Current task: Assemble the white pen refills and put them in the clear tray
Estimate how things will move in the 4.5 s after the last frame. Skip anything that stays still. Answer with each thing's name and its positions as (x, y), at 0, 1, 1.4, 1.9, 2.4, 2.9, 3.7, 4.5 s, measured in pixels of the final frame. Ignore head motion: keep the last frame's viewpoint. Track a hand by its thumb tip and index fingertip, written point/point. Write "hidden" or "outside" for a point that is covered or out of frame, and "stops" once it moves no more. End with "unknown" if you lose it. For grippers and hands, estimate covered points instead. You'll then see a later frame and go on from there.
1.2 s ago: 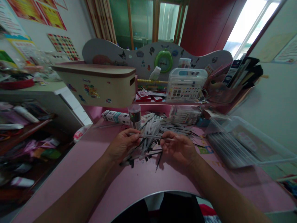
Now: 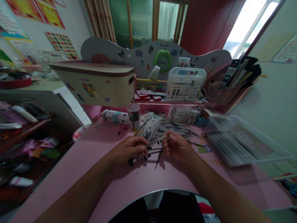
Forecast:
white pen barrel: (157, 141) (142, 135) (150, 135) (152, 136) stops
left hand: (148, 149)/(149, 147) (145, 138)/(142, 137) (145, 139)/(144, 138) (144, 140)/(145, 140) stops
right hand: (168, 136)/(164, 137) (159, 142)/(156, 146) (161, 138)/(160, 139) (164, 134)/(165, 132) (163, 135)/(164, 133) (163, 135)/(163, 134) (164, 133)/(166, 139) (163, 135)/(166, 140)

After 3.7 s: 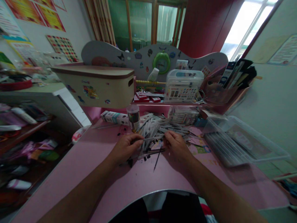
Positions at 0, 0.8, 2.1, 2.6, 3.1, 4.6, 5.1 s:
white pen barrel: (152, 139) (152, 139) (152, 139) (152, 140) (138, 135) (131, 128) (132, 132)
left hand: (143, 141)/(145, 142) (144, 142)/(145, 142) (144, 142)/(146, 142) (144, 144)/(147, 144) (140, 134)/(139, 134) (137, 132)/(134, 126) (137, 132)/(133, 131)
right hand: (163, 134)/(165, 139) (162, 136)/(165, 141) (162, 135)/(165, 139) (161, 136)/(165, 142) (162, 144)/(160, 144) (141, 161)/(141, 161) (143, 159)/(141, 160)

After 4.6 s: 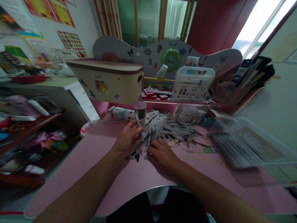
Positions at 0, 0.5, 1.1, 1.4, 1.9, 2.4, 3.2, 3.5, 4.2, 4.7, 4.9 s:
white pen barrel: (139, 123) (139, 127) (144, 130) (146, 132) (148, 134) (148, 134) (188, 137) (243, 115) hidden hidden hidden
left hand: (144, 128)/(141, 122) (144, 128)/(140, 126) (146, 130)/(144, 128) (149, 132)/(147, 130) (153, 134)/(149, 133) (153, 135)/(150, 135) (139, 123)/(141, 124) (141, 125)/(141, 125) stops
right hand: (146, 157)/(147, 156) (149, 154)/(147, 155) (162, 137)/(165, 135) (159, 138)/(159, 137) (158, 141)/(154, 146) (158, 141)/(154, 145) (191, 137)/(189, 139) (248, 130)/(251, 132) (239, 143)/(246, 147) (224, 122)/(223, 124) (177, 141)/(176, 146)

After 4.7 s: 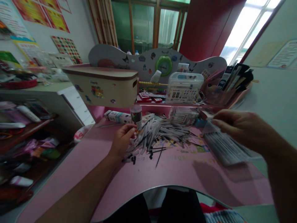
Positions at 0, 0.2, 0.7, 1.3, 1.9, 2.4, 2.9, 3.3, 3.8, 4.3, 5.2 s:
white pen barrel: hidden hidden hidden (152, 142) (131, 128) (132, 128) (133, 129) (138, 135) (142, 137) (133, 129) (137, 132)
thin pen refill: hidden hidden hidden hidden (158, 157) (155, 140) (153, 140) (152, 142) hidden hidden hidden
left hand: (137, 128)/(137, 128) (137, 129)/(137, 128) (140, 132)/(140, 131) (148, 142)/(152, 137) (136, 126)/(135, 129) (134, 128)/(136, 129) (139, 128)/(137, 130) (146, 136)/(143, 136) (146, 137)/(144, 137) (130, 127)/(133, 128) (140, 130)/(143, 131)
right hand: (213, 122)/(212, 124) (172, 141)/(171, 146) (153, 148)/(149, 144) (155, 144)/(150, 140) (161, 151)/(160, 154) (159, 144)/(158, 144) (158, 143)/(158, 143) (157, 145)/(158, 142) (155, 148)/(156, 143) (149, 157)/(150, 161) (153, 142)/(157, 139)

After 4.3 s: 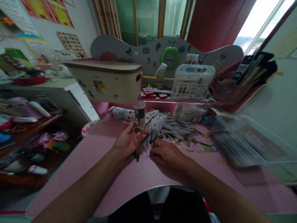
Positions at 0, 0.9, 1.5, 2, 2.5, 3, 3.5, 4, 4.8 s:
white pen barrel: (136, 126) (140, 129) (142, 130) (142, 131) stops
left hand: (133, 124)/(137, 124) (144, 127)/(147, 129) (146, 129)/(148, 130) (150, 130)/(150, 131) (150, 131)/(150, 131) (152, 132)/(151, 131) (152, 133)/(152, 132) (152, 133)/(152, 132) (151, 134)/(150, 131)
right hand: (153, 155)/(154, 159) (157, 140)/(161, 136) (158, 139)/(161, 136) (158, 138)/(162, 137) (158, 139)/(161, 136) (161, 134)/(160, 139) (161, 135)/(161, 139) (160, 138)/(161, 138) (162, 135)/(164, 144)

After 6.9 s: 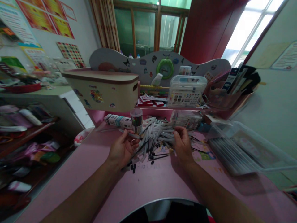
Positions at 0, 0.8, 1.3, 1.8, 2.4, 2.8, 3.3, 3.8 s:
white pen barrel: (130, 134) (126, 139) (131, 141) (143, 148) (152, 146) (154, 146) stops
left hand: (128, 131)/(132, 133) (124, 131)/(127, 135) (133, 130)/(136, 135) (150, 145)/(148, 151) (153, 149)/(155, 155) (153, 151)/(156, 157) (154, 151)/(157, 157) (154, 152)/(155, 155)
right hand: (176, 132)/(176, 129) (163, 145)/(160, 146) (158, 149)/(155, 151) (163, 142)/(162, 141) (164, 140)/(162, 140) (161, 142)/(159, 144) (160, 141)/(160, 143) (159, 150)/(158, 153)

